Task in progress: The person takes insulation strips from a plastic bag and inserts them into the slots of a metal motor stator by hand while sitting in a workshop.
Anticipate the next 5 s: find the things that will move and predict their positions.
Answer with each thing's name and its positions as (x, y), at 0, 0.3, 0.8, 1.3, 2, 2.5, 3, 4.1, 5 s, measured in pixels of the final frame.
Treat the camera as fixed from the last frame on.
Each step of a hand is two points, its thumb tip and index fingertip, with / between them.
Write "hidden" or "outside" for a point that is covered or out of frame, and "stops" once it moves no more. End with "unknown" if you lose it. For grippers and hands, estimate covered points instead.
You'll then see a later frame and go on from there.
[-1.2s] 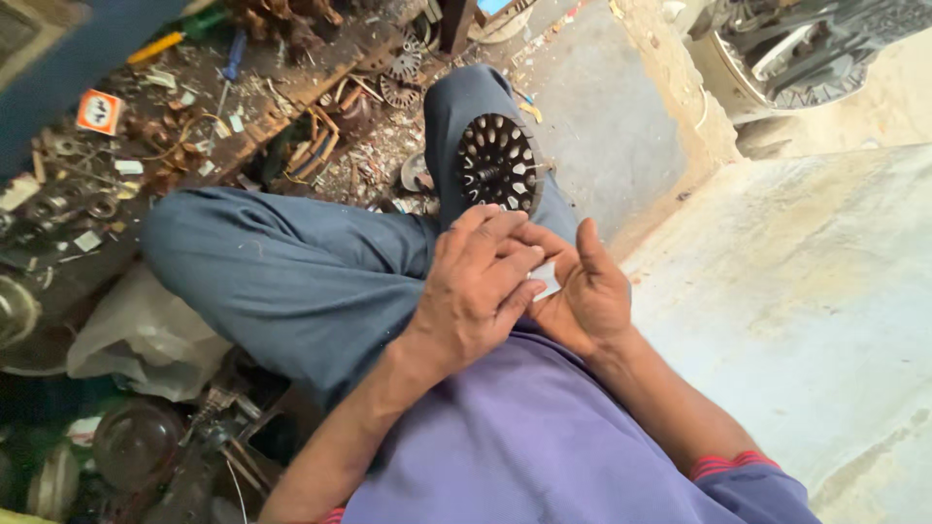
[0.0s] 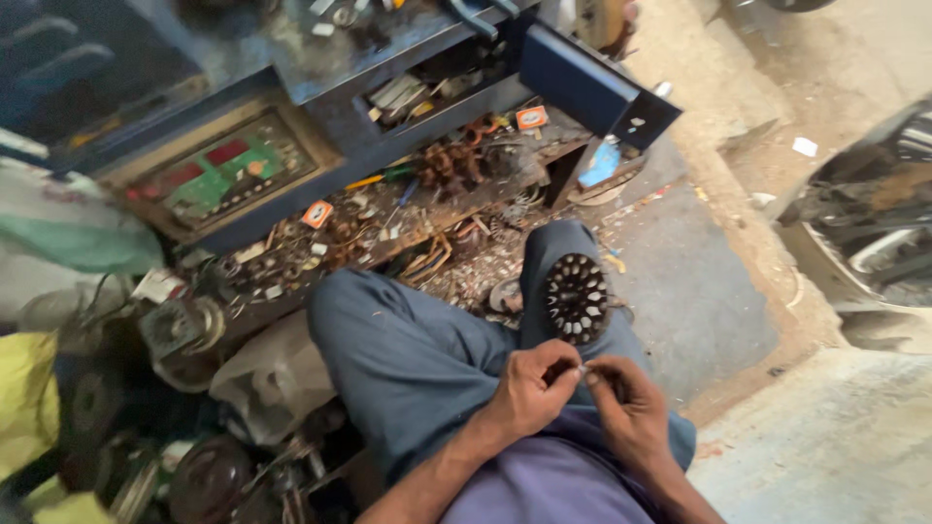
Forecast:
round slotted metal motor stator: (577, 298) (577, 298) (577, 298) (586, 291) (580, 292) (584, 289) (584, 289) (565, 282) (564, 281)
small white insulation strip: (584, 373) (600, 373) (599, 368) (600, 309) (594, 291) (594, 293) (594, 295) hidden hidden
left hand: (575, 371)/(574, 368) (580, 387)/(592, 376) (592, 379)/(596, 366) (594, 298)/(595, 291) (587, 290)/(588, 283) (589, 300)/(599, 291) (586, 297)/(588, 288) (570, 316)/(583, 287) (329, 219)/(326, 202)
right hand: (592, 379)/(591, 371) (604, 370)/(604, 367) (606, 381)/(608, 371) (604, 313)/(595, 298) (589, 337)/(604, 308) (588, 337)/(603, 300) (587, 336)/(602, 300) (581, 324)/(597, 284) (583, 317)/(604, 291)

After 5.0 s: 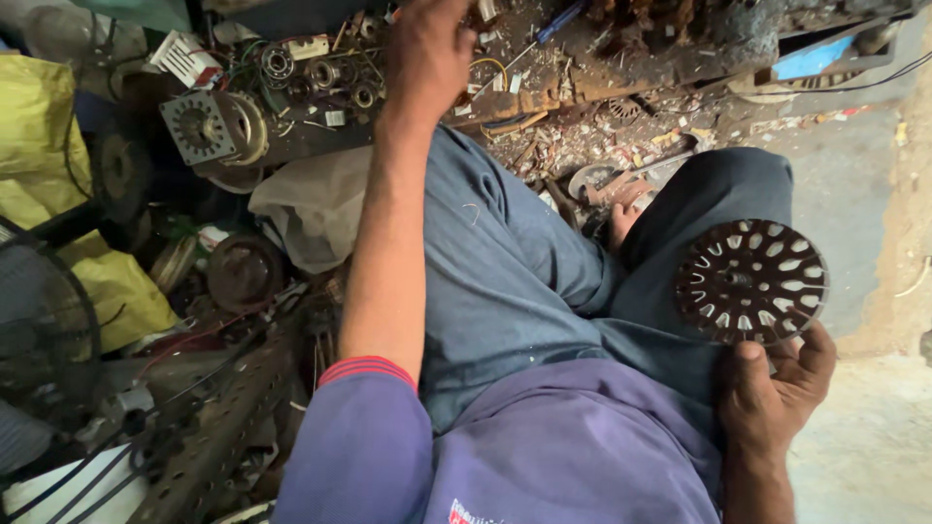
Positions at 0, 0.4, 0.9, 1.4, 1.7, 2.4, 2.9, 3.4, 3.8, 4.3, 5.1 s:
round slotted metal motor stator: (750, 281) (754, 284) (752, 285) (755, 283) (751, 284) (752, 285) (756, 288) (759, 292) (762, 292) (758, 290) (742, 299)
left hand: (463, 29)/outside (440, 57)/(444, 31) (439, 13)/(436, 5) (460, 15)/(444, 11) (456, 21)/(451, 6) (452, 22)/(448, 8) (401, 40)/(405, 13) (459, 55)/(441, 37) (431, 83)/(426, 74) (447, 106)/(433, 77) (467, 56)/(461, 20)

